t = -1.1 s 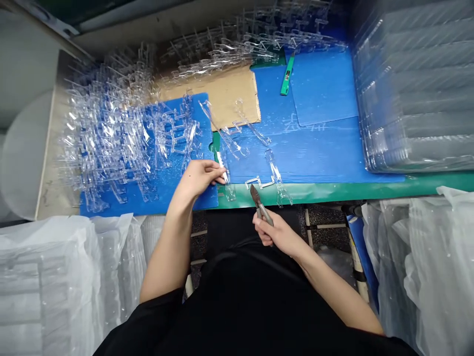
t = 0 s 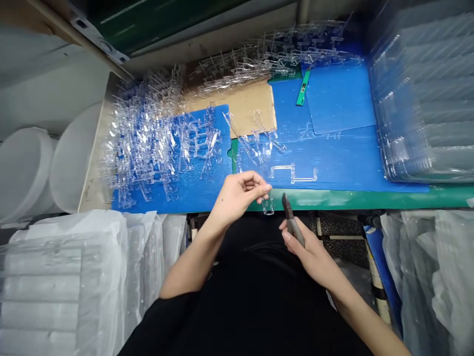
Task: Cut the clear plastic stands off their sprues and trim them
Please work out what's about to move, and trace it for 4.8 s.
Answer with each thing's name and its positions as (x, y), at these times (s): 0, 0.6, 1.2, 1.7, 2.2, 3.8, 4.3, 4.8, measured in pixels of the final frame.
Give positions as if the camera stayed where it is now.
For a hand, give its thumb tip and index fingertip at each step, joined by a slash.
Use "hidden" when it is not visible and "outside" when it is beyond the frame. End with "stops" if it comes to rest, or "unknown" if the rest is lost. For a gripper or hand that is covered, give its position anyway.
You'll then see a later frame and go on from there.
grey-handled cutting pliers: (291, 220) (269, 221) (279, 217) (301, 205) (322, 218) (344, 104) (345, 110) (345, 110)
green utility knife: (304, 87) (304, 87) (304, 87) (304, 87) (304, 87) (304, 87) (307, 79) (310, 133)
clear plastic stand: (267, 183) (250, 199) (263, 200) (286, 175) (285, 176) (285, 176) (298, 183) (269, 187)
clear plastic sprue: (293, 174) (285, 193) (294, 193) hidden hidden hidden hidden hidden
left hand: (281, 186)/(267, 192) (262, 204)/(254, 208) (275, 205)/(265, 210) (290, 185)/(275, 193) (281, 157)/(274, 151) unknown
right hand: (283, 231)/(281, 233) (261, 232)/(264, 235) (270, 230)/(275, 237) (296, 213)/(295, 221) (310, 225)/(308, 230) (336, 120)/(356, 105) (294, 93)/(307, 85) (299, 142)/(315, 135)

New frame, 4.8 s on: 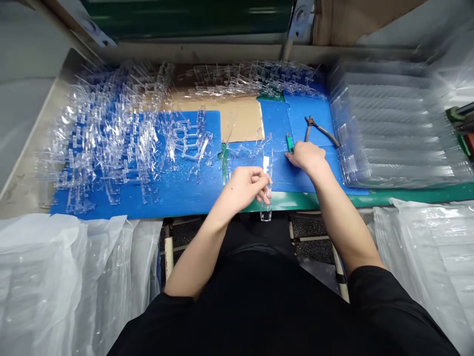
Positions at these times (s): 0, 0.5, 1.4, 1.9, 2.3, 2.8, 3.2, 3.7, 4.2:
green utility knife: (290, 145) (278, 142) (276, 203) (267, 216) (270, 213) (279, 191) (261, 219) (263, 225) (263, 220)
clear plastic stand: (267, 186) (245, 197) (225, 204) (232, 209) (236, 209) (240, 213) (242, 218) (246, 222) (247, 218)
left hand: (270, 177)/(272, 187) (252, 183)/(249, 197) (230, 206)/(235, 204) (230, 210)/(236, 209) (233, 210)/(237, 212) (239, 218)/(243, 220) (235, 219)/(247, 229) stops
right hand: (283, 152)/(295, 147) (270, 135)/(269, 147) (273, 212)/(263, 199) (268, 224)/(258, 209) (271, 220)/(263, 208) (275, 194)/(269, 184) (267, 225)/(251, 208) (272, 228)/(252, 214) (271, 229)/(254, 212)

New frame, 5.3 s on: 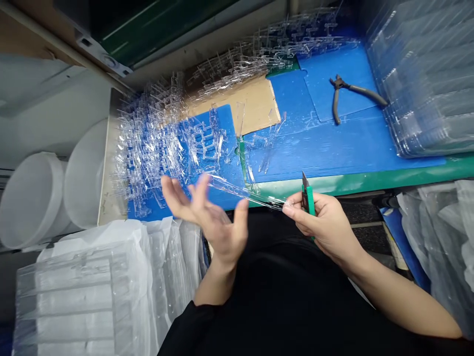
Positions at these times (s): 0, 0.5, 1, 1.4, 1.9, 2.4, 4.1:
green utility knife: (308, 199) (289, 217) (285, 220) (298, 192) (312, 205) outside (405, 201)
clear plastic stand: (251, 175) (251, 175) (251, 175) (251, 175) (251, 175) hidden (236, 184)
clear plastic stand: (248, 194) (244, 210) (247, 210) (254, 213) (288, 267) (454, 342) hidden
left hand: (252, 200)/(221, 176) (251, 205)/(252, 206) (253, 207)/(254, 206) (262, 211)/(262, 211) (311, 268)/(287, 265) outside (240, 199)/(237, 193)
right hand: (279, 209)/(285, 211) (290, 223)/(280, 212) (287, 228)/(278, 218) (299, 198)/(289, 190) (284, 208)/(291, 198) (463, 298)/(462, 293) (403, 192)/(388, 191)

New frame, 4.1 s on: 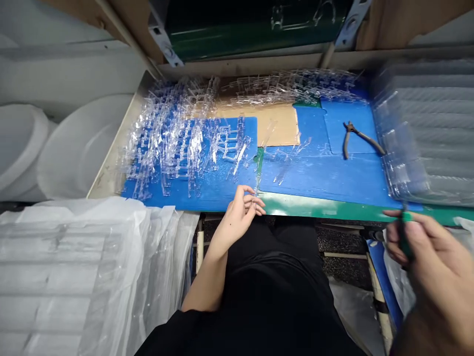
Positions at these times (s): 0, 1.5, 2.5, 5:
green utility knife: (404, 229) (294, 213) (273, 228) (337, 155)
clear plastic stand: (256, 188) (260, 219) (258, 226) hidden
left hand: (258, 202)/(255, 196) (256, 224)/(263, 223) (252, 226)/(259, 236) unknown
right hand: (405, 222)/(390, 219) (294, 219)/(285, 209) (283, 232)/(263, 217) (336, 156)/(334, 142)

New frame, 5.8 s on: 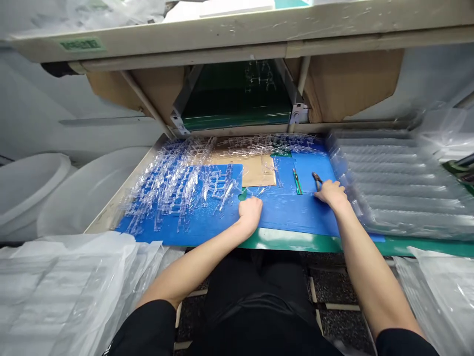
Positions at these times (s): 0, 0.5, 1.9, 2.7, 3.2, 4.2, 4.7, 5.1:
grey-handled cutting pliers: (320, 184) hidden (270, 248) (272, 246) (291, 256) (281, 249) stops
clear plastic sprue: hidden hidden (276, 223) (278, 224) (280, 216) (287, 222) stops
clear plastic stand: hidden (242, 180) (257, 228) (260, 228) (256, 216) (258, 211) stops
clear plastic stand: hidden hidden (292, 222) (298, 226) (294, 216) (269, 229) stops
left hand: (268, 208)/(260, 204) (229, 207)/(229, 213) (258, 231)/(254, 238) (263, 231)/(258, 238) (261, 211)/(254, 213) (273, 215)/(265, 226) stops

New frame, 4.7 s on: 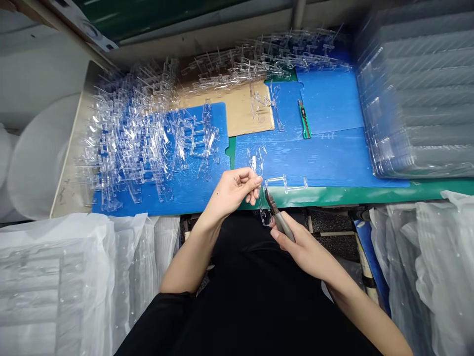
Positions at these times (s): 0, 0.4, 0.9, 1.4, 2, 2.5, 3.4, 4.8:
grey-handled cutting pliers: (278, 214) (280, 213) (293, 209) (304, 191) (303, 187) (294, 131) outside (324, 121)
clear plastic sprue: (287, 184) (291, 186) (303, 182) (305, 162) (307, 138) hidden hidden hidden
clear plastic stand: (263, 190) (266, 191) (275, 189) (277, 176) (270, 185) (221, 226) (165, 261) (210, 207)
left hand: (267, 178)/(257, 190) (271, 179)/(261, 192) (283, 175)/(271, 188) (291, 164)/(274, 176) (276, 171)/(265, 182) (215, 209)/(217, 218) (138, 250)/(161, 254) (193, 192)/(197, 173)
right hand: (271, 227)/(272, 231) (274, 227)/(274, 231) (283, 222)/(286, 228) (293, 201)/(291, 204) (289, 197)/(292, 196) (299, 143)/(300, 136) outside (297, 123)/(301, 112)

